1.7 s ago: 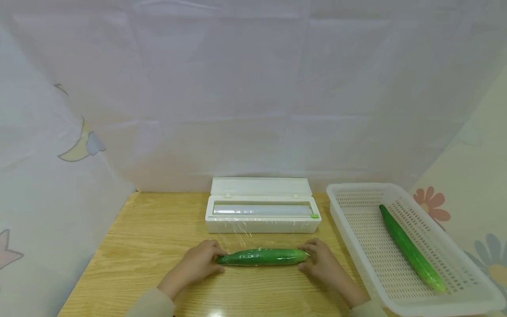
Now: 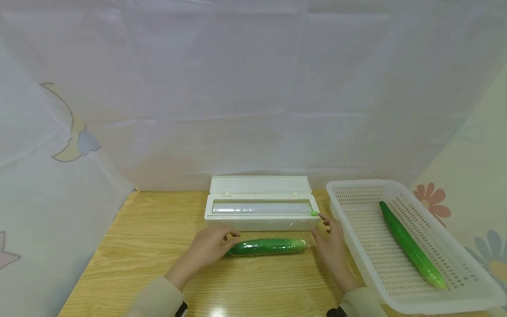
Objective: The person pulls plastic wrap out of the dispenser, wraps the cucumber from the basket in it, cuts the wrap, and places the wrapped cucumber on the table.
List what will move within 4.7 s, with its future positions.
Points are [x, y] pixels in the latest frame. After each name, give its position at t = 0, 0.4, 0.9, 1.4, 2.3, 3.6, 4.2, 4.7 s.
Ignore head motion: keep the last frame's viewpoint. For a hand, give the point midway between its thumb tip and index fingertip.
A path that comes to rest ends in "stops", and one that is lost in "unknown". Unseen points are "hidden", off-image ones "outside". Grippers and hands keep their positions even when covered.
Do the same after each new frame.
green slide cutter: [314, 213] [314, 213] [314, 213] [315, 214] hidden [290, 214] [280, 214] [270, 213]
left hand: [244, 241] [271, 230] [305, 220] [323, 216] [322, 215] [300, 217] [290, 217] [281, 216]
right hand: [322, 223] [318, 215] stops

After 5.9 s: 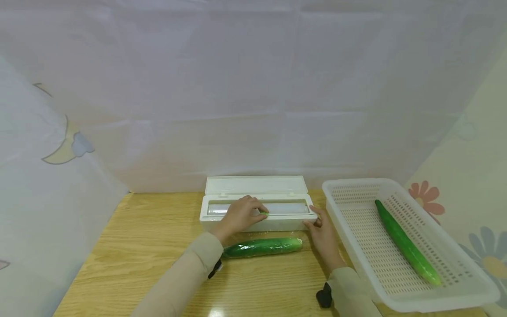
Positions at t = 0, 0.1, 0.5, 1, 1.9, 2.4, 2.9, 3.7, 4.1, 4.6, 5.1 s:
green slide cutter: [265, 213] [265, 213] [265, 213] [264, 213] [261, 213] [260, 214] [258, 214] [231, 215] [224, 215] [217, 215] [206, 215]
left hand: [273, 218] [273, 217] [272, 217] [271, 217] [269, 217] [268, 217] [265, 217] [239, 218] [231, 218] [223, 219] [212, 218]

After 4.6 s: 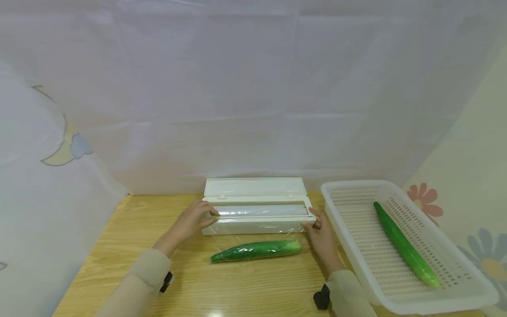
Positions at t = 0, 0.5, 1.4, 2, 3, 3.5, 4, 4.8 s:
green slide cutter: [216, 217] [204, 217] stops
clear plastic wrap sheet: [257, 240] [257, 240] [256, 239] [256, 245] [257, 248] stops
left hand: [222, 221] [210, 220] [216, 228] [214, 250] [211, 243] [232, 250] stops
right hand: [312, 217] [312, 217] [313, 217] [316, 235] [314, 237] [298, 239] [298, 243] [298, 248]

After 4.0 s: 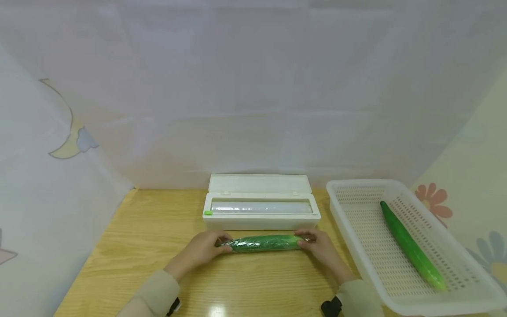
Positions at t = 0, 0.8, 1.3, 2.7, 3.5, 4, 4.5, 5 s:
green cucumber: [262, 243] [261, 247] [261, 247] [261, 245] [220, 244] [184, 248] [159, 251] [148, 257]
clear plastic wrap sheet: [262, 243] [261, 247] [261, 247] [261, 245] [220, 244] [184, 248] [159, 251] [148, 257]
left hand: [237, 248] [234, 247] [234, 250] [230, 245] [190, 245] [149, 248] [121, 252] [111, 257]
right hand: [301, 240] [301, 246] [300, 247] [303, 247] [267, 242] [237, 242] [211, 246] [198, 250]

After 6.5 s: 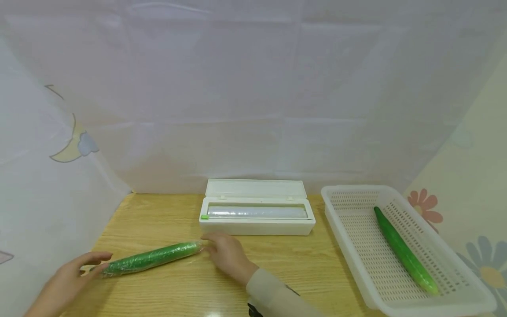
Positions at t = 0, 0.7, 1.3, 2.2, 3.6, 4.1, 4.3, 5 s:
left hand: [116, 258] [179, 242] [201, 225] [213, 219] [223, 218] [222, 211] [222, 210] [222, 200]
right hand: [208, 245] [253, 238] [284, 229] [309, 221] [303, 220] [302, 211] [301, 209] [302, 197]

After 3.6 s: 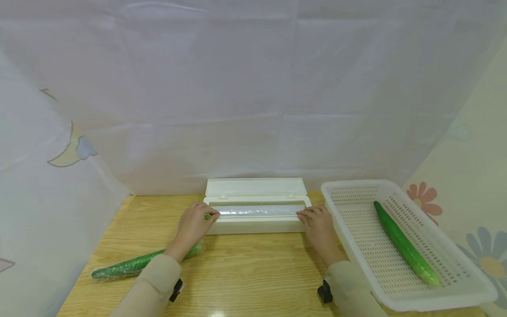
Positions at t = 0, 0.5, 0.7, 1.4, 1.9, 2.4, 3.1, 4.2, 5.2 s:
clear plastic wrap sheet: [258, 212] [258, 210] [258, 209] [258, 203] [257, 200] [258, 197] [257, 195] [258, 192] [259, 186]
left hand: [224, 218] [223, 211] [223, 210] [222, 200] [222, 194] [221, 189] [221, 184] [218, 176] [216, 166]
right hand: [304, 217] [302, 208] [302, 206] [302, 195] [303, 189] [304, 185] [305, 180] [308, 174] [312, 165]

